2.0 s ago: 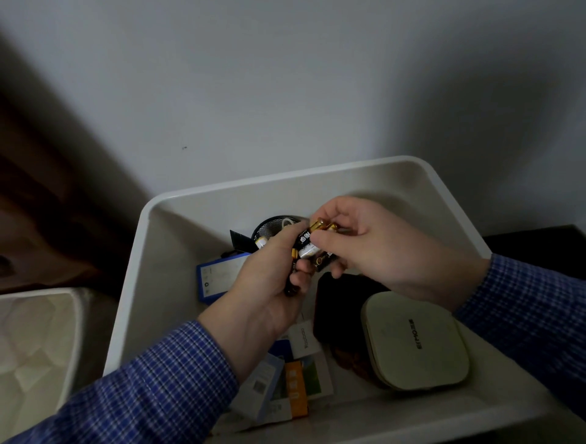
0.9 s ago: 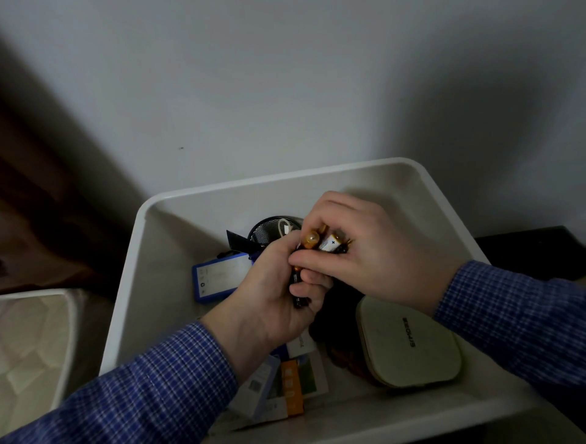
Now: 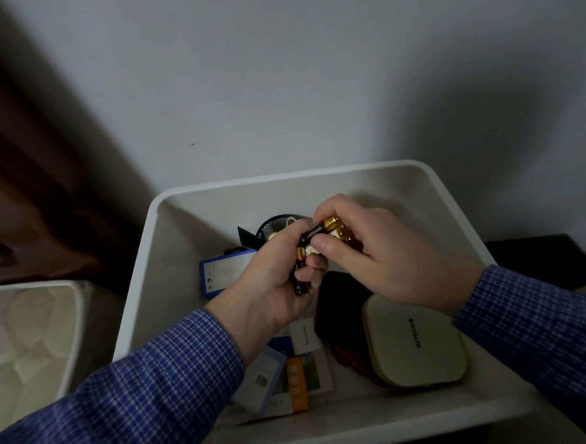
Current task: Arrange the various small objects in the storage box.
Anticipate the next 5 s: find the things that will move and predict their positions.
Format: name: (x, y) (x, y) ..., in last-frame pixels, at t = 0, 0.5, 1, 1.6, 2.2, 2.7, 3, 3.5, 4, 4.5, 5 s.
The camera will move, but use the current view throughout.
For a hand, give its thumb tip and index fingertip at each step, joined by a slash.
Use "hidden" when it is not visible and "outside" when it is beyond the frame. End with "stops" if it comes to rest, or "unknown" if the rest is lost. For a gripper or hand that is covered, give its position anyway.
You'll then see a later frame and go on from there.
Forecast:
bunch of gold-topped batteries: (326, 234) (325, 237) (353, 209) (321, 242) (320, 243) (321, 245) (324, 245) (325, 242) (326, 242) (322, 235) (323, 233)
bunch of black and white batteries: (300, 272) (301, 272) (281, 245) (268, 228) (274, 230) stops
white battery with yellow top: hidden (274, 236) (247, 215) (230, 196) (237, 199) stops
left hand: (324, 226)/(330, 232) (323, 230)/(327, 234) (294, 205)/(293, 218) (280, 177)/(278, 194) (287, 184)/(285, 201) (288, 185)/(285, 203) (289, 185)/(284, 202) stops
right hand: (313, 236)/(314, 231) (320, 239)/(317, 231) (352, 213)/(346, 199) (319, 249)/(325, 243) (320, 253)/(323, 249) (313, 254)/(320, 243) (323, 255)/(349, 255) (311, 263)/(330, 250) (319, 260)/(330, 253) (319, 261)/(341, 241) (323, 259)/(341, 239)

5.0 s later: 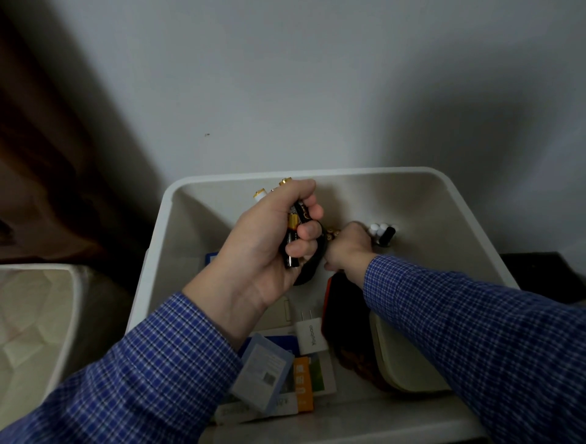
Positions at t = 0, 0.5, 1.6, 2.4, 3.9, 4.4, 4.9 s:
bunch of black and white batteries: (296, 230) (297, 232) (311, 246) (330, 254) (346, 244) stops
white battery with yellow top: (260, 196) (263, 196) hidden hidden (292, 219) stops
left hand: (313, 187)/(309, 201) (315, 187)/(313, 203) (312, 220)/(347, 226) (322, 224)/(358, 252) (301, 197)/(324, 230) stops
right hand: (329, 260)/(347, 242) (333, 251)/(348, 238) (303, 245)/(305, 218) (324, 256)/(318, 236) (349, 238)/(351, 230) (346, 234)/(353, 234) (341, 244)/(351, 230)

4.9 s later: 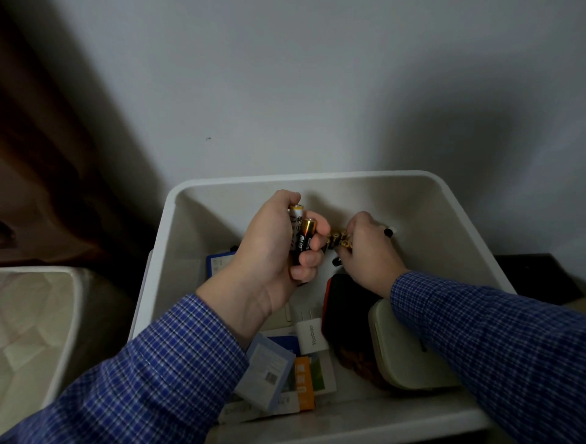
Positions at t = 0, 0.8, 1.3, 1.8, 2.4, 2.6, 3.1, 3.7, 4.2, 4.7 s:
bunch of black and white batteries: (344, 248) (341, 247) (344, 251) (342, 251) (334, 263) (335, 264) (339, 251) (335, 264) (343, 265) (351, 260)
right hand: (340, 245)/(350, 232) (330, 249)/(341, 234) (339, 252)/(348, 240) (344, 258)/(351, 241) (351, 262)/(351, 250) (349, 264)/(352, 253) (341, 259)/(348, 257) (332, 255)/(344, 250) (337, 252)/(351, 254) (351, 261)/(356, 256)

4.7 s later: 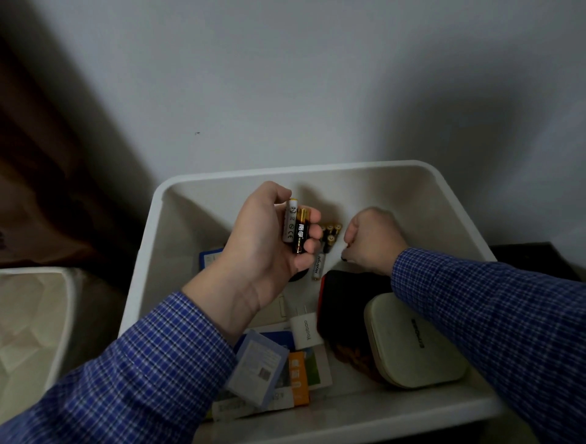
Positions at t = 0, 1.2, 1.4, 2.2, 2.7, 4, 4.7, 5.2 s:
bunch of black and white batteries: (346, 254) (328, 241) (329, 241) (335, 243) (340, 246) hidden hidden (328, 240)
black and gold battery: (301, 230) (303, 230) (302, 229) (315, 222) (311, 211) (310, 214) (337, 227) (334, 251)
white battery with yellow top: (290, 221) (292, 219) (291, 219) (304, 203) (296, 196) (295, 196) (278, 182) (281, 178)
left hand: (294, 198)/(320, 221) (295, 193)/(321, 219) (293, 192)/(322, 218) (313, 211)/(331, 207) (307, 201)/(326, 202) (305, 202)/(321, 207) (292, 185)/(304, 188) (297, 178)/(307, 178)
right hand: (346, 255)/(351, 249) (326, 243)/(342, 235) (332, 246)/(347, 234) (319, 265)/(321, 259) (342, 253)/(353, 258) (324, 226)/(322, 221) (336, 227)/(331, 213) (335, 256)/(344, 246)

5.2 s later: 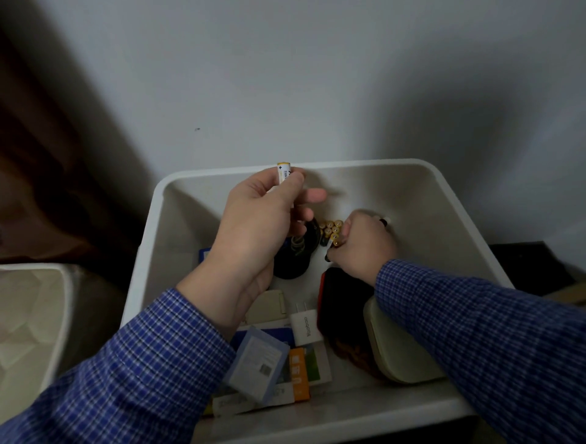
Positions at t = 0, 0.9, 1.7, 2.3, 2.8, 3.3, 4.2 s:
white battery with yellow top: (284, 175) (287, 173) (294, 180) (331, 221) (340, 245) (332, 247) (334, 250)
pale green square case: (405, 343) (405, 343) (405, 343) (405, 343) (405, 343) (405, 343) (425, 334)
left hand: (300, 175)/(309, 175) (302, 173)/(311, 172) (307, 182)/(316, 181) (339, 232)/(329, 199) (348, 314)/(340, 290) (348, 320)/(337, 306) (322, 306)/(312, 308)
right hand: (335, 254)/(344, 244) (325, 257)/(361, 225) (339, 255)/(346, 250) (324, 232)/(329, 232) (340, 251)/(344, 248) (331, 253)/(346, 241) (425, 347)/(390, 297)

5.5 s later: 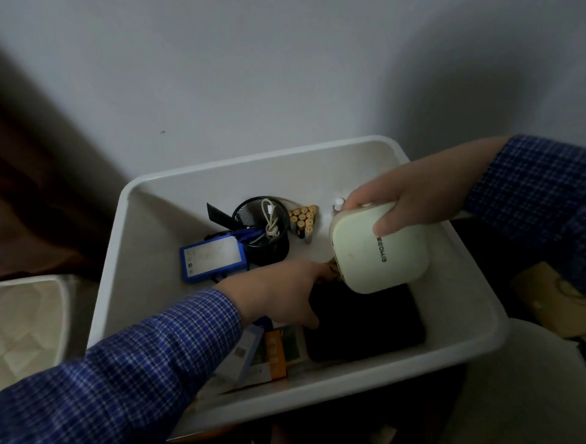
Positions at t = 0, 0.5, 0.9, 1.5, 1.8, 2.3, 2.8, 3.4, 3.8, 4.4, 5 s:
pale green square case: (380, 247) (386, 258) (377, 303) (381, 309) (384, 311) (362, 322) (362, 322) (362, 322) (362, 322) (362, 322) (388, 320)
black pouch with red trim: (364, 322) (327, 337) stops
translucent blue card case: (239, 354) (239, 354) (239, 354) (239, 354) (239, 354) (239, 354) (234, 353) (221, 363) (252, 298) (382, 291) (397, 313)
left hand: (320, 320)/(343, 273) (312, 284)/(325, 270) (309, 278)/(327, 269) (307, 282)/(321, 276) (305, 280)/(315, 276) (238, 299)/(244, 287) (232, 329)/(244, 317) (240, 335)/(207, 340) (216, 298)/(224, 291) (324, 322)/(319, 291) (364, 326)/(365, 273)
right hand: (371, 233)/(338, 219) (372, 238)/(344, 229) (365, 280)/(339, 273) (330, 318)/(328, 273) (337, 324)/(331, 272) (280, 238)/(297, 247) (262, 230)/(273, 238) (224, 366)/(230, 346) (264, 282)/(253, 271) (370, 271)/(362, 274) (421, 346)/(373, 303)

